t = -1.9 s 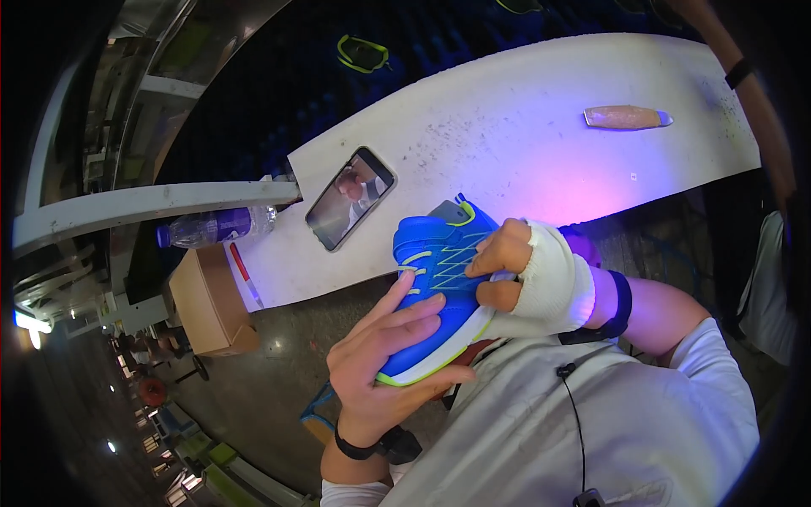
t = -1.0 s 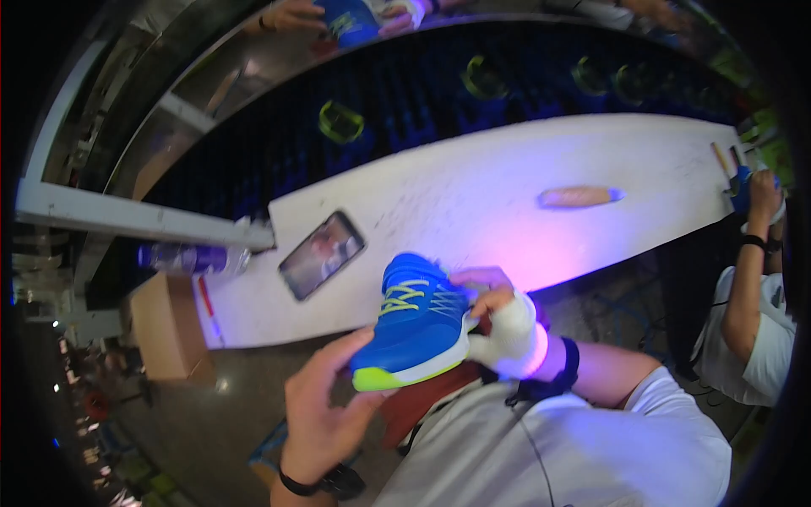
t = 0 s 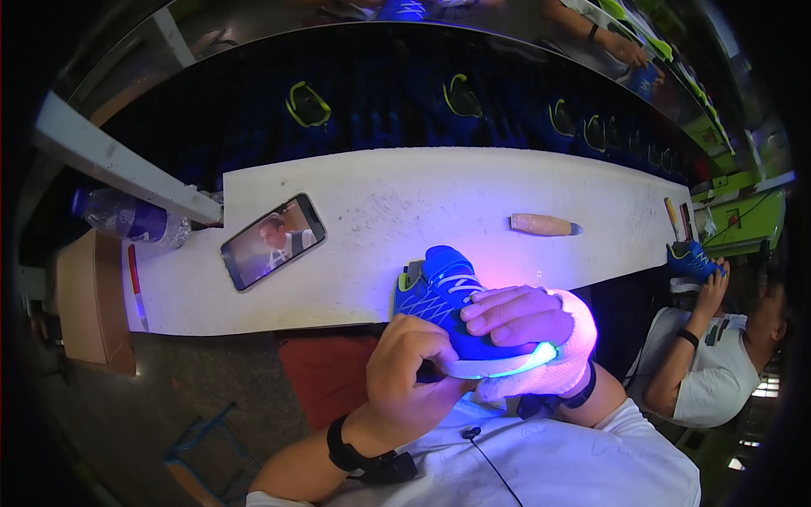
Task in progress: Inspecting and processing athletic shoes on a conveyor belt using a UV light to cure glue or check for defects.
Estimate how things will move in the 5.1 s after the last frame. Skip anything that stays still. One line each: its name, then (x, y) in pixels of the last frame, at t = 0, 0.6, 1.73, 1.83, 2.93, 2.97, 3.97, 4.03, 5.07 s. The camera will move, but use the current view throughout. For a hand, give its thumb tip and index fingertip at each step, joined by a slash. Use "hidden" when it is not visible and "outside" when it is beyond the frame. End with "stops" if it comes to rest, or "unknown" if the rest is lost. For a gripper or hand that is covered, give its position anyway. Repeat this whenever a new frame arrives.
blue athletic shoe with white and lime sole: (454, 311) (485, 286) (362, 264) (386, 244) (489, 232) (563, 105) hidden hidden hidden
blue laced shoe upper: (308, 113) (308, 113) (308, 113) (308, 113) (308, 113) (308, 113) hidden hidden (413, 243)
white and lime shoe sole: hidden hidden hidden hidden hidden hidden outside outside (546, 287)
left hand: (476, 369)/(447, 354) (475, 329)/(481, 307) (394, 293)/(342, 255) (405, 279)/(356, 228) (357, 412)/(305, 367) (349, 410)/(285, 359) (269, 133)/(257, 125) (268, 131)/(259, 125) (459, 224)/(432, 200)
right hand: (474, 393)/(492, 339) (522, 326)/(525, 283) (375, 194)/(361, 201) (393, 189)/(381, 192) (550, 240)/(550, 164) (622, 157)/(633, 87) outside outside (582, 302)/(567, 277)

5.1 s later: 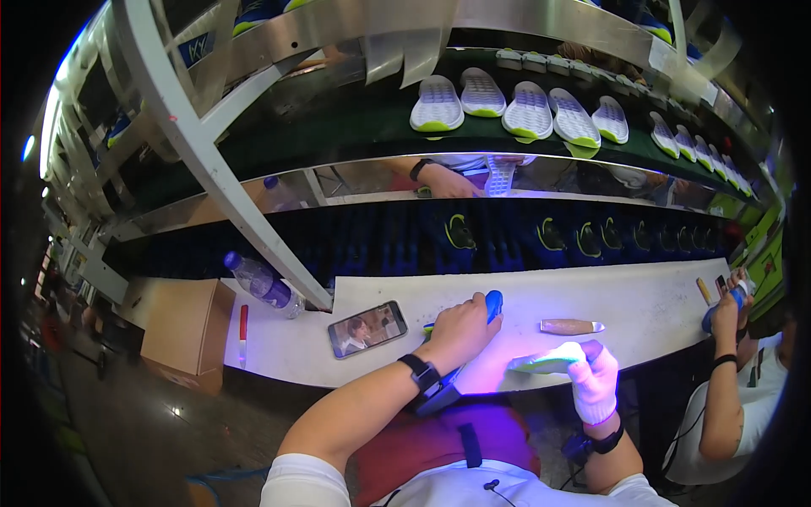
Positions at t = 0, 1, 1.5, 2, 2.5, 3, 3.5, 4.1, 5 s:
blue laced shoe upper: (464, 340) (470, 377) (456, 366) (430, 382) (404, 393) (473, 365) (475, 373) (520, 359) (428, 336)
white and lime shoe sole: (547, 361) (479, 423) (452, 409) (412, 436) (409, 426) (499, 410) (507, 428) (529, 403) (491, 346)
left hand: (497, 327)/(480, 311) (469, 441)/(440, 421) (427, 395)/(436, 387) (430, 446)/(411, 408) (406, 435)/(373, 385) (455, 422)/(471, 377) (501, 431)/(482, 409) (512, 410)/(506, 390) (455, 372)/(453, 309)
right hand: (572, 368)/(566, 354) (476, 429)/(505, 406) (450, 426)/(472, 397) (452, 425)/(460, 405) (424, 416)/(436, 406) (484, 418)/(506, 370) (487, 445)/(501, 390) (562, 393)/(559, 375) (520, 335)/(505, 327)

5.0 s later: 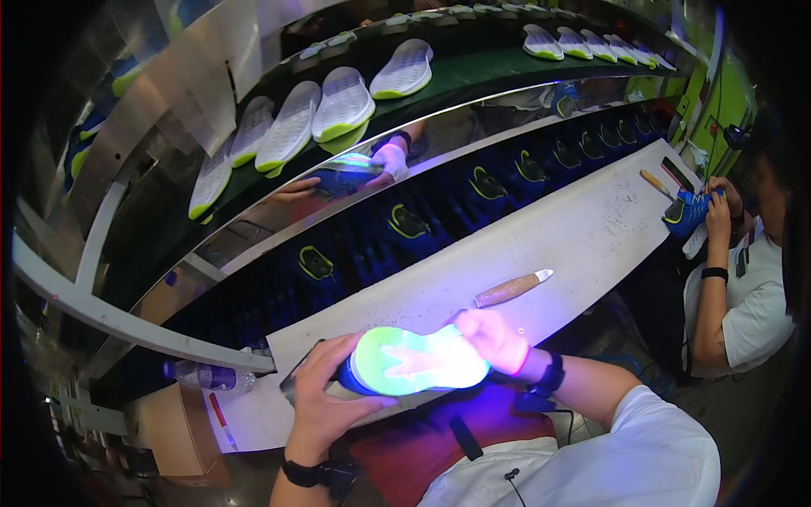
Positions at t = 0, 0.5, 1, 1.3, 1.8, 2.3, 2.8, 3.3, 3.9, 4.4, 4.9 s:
blue laced shoe upper: (355, 374) (374, 368) (381, 354) (455, 366) (400, 423) (387, 428) (357, 158) hidden hidden hidden hidden
white and lime shoe sole: (421, 360) (408, 343) (443, 343) (464, 342) (426, 454) (420, 443) (367, 257) hidden hidden hidden hidden
blue laced shoe upper: (318, 269) (318, 269) (318, 269) (318, 269) (318, 269) (318, 269) (318, 269) (318, 269) (356, 311) (398, 354) (405, 354)
white and lime shoe sole: (210, 181) (210, 181) (210, 181) (210, 181) (210, 181) (210, 181) (210, 181) (210, 181) (186, 192) (239, 183) (440, 322)
left hand: (398, 398)/(367, 337) (398, 397)/(359, 359) (414, 377)/(364, 348) (465, 390)/(431, 369) (432, 492)/(388, 417) (404, 456)/(375, 438) (377, 475)/(314, 435) (351, 428)/(324, 407) (288, 272)/(275, 267) (367, 368)/(382, 359) (408, 381)/(390, 353)
right hand: (453, 330)/(442, 321) (401, 293)/(389, 310) (364, 325)/(371, 329) (459, 352)/(430, 339) (427, 445)/(404, 382) (424, 454)/(395, 402) (442, 181)/(428, 121) (256, 64)/(249, 53) (179, 244)/(187, 233) (231, 217)/(253, 182) (447, 387)/(435, 372)

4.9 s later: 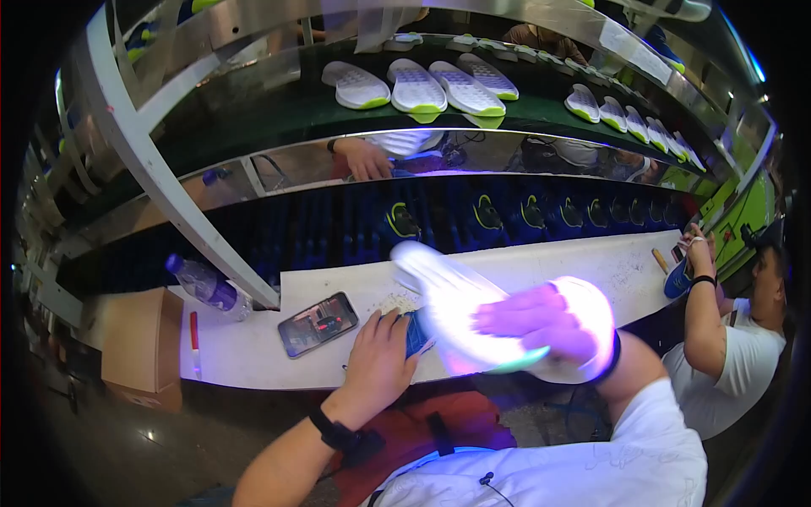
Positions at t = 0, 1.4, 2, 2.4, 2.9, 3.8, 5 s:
blue laced shoe upper: (413, 333) (437, 367) (413, 365) (382, 385) (368, 394) (472, 358) (485, 352)
white and lime shoe sole: (466, 308) (463, 402) (430, 398) (387, 426) (382, 426) (489, 380) (515, 359)
left hand: (416, 356)/(408, 324) (452, 423)/(423, 408) (406, 388)/(414, 367) (416, 446)/(385, 392) (380, 434)/(355, 388) (462, 407)/(459, 369) (482, 382)/(480, 360)
right hand: (495, 346)/(497, 326) (460, 418)/(483, 387) (424, 407)/(445, 383) (413, 414)/(423, 391) (403, 393)/(397, 372) (492, 422)/(495, 354) (532, 359)/(532, 334)

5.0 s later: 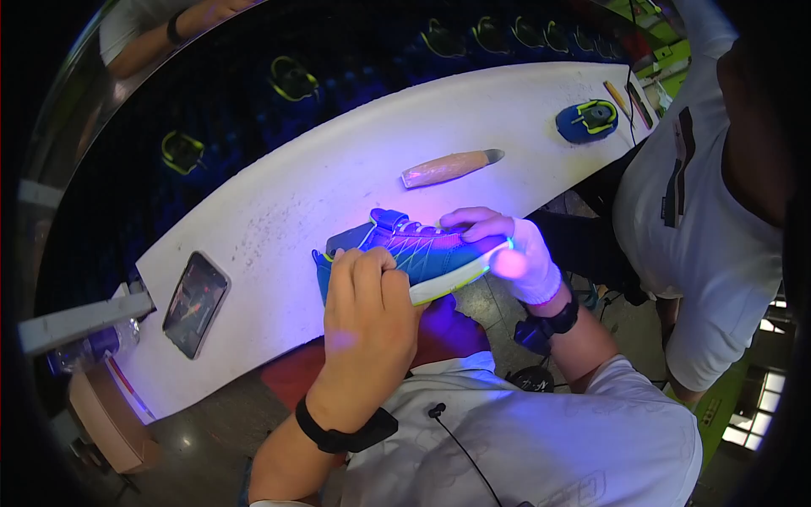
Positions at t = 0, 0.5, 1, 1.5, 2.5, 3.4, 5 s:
blue laced shoe upper: (405, 257) (404, 243) (322, 322) (267, 319) (317, 342) hidden hidden
white and lime shoe sole: (450, 281) (423, 275) (370, 284) (362, 321) (353, 367) hidden hidden
blue laced shoe upper: (185, 156) (185, 156) (185, 156) (185, 156) (185, 156) (185, 156) (172, 226)
left hand: (413, 306)/(398, 288) (396, 302)/(378, 247) (376, 357)/(300, 276) (327, 329)/(257, 295) (356, 409)/(293, 352) unknown
right hand: (478, 276)/(469, 231) (464, 249)/(456, 214) (337, 348)/(301, 274) (227, 277)/(238, 284) (377, 347)/(351, 270) unknown

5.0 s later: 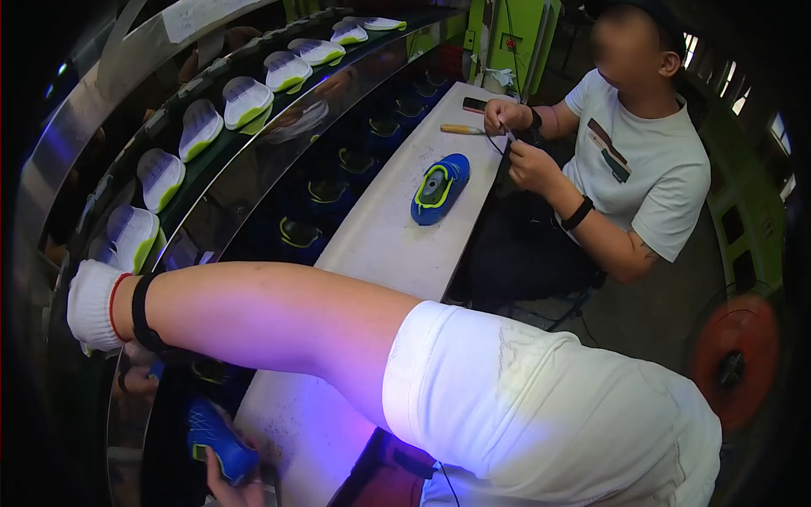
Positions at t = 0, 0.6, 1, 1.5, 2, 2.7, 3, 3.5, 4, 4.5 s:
blue laced shoe upper: (221, 439) (294, 430) (280, 438) (304, 468) (308, 457) (325, 447) (325, 456) (345, 461) (331, 472) (333, 493)
white and lime shoe sole: hidden (350, 445) (374, 452) (357, 458) (348, 416) (351, 498) (341, 506) (376, 493) (359, 504) outside
left hand: (206, 448)/(217, 435) (294, 424)/(269, 416) (278, 424)/(254, 411) (302, 488)/(268, 473) (318, 475)/(283, 465) (346, 472)/(330, 482) (375, 488)/(351, 493) (403, 494)/(371, 503) outside/(337, 491) outside
right hand: (105, 337)/(101, 328) (326, 450)/(315, 422) (352, 451)/(335, 432) (342, 447)/(326, 427) (353, 388)/(347, 369) (372, 467)/(367, 447) (374, 475)/(369, 453) (400, 486)/(389, 458) (386, 493)/(373, 466) (379, 486)/(364, 485)

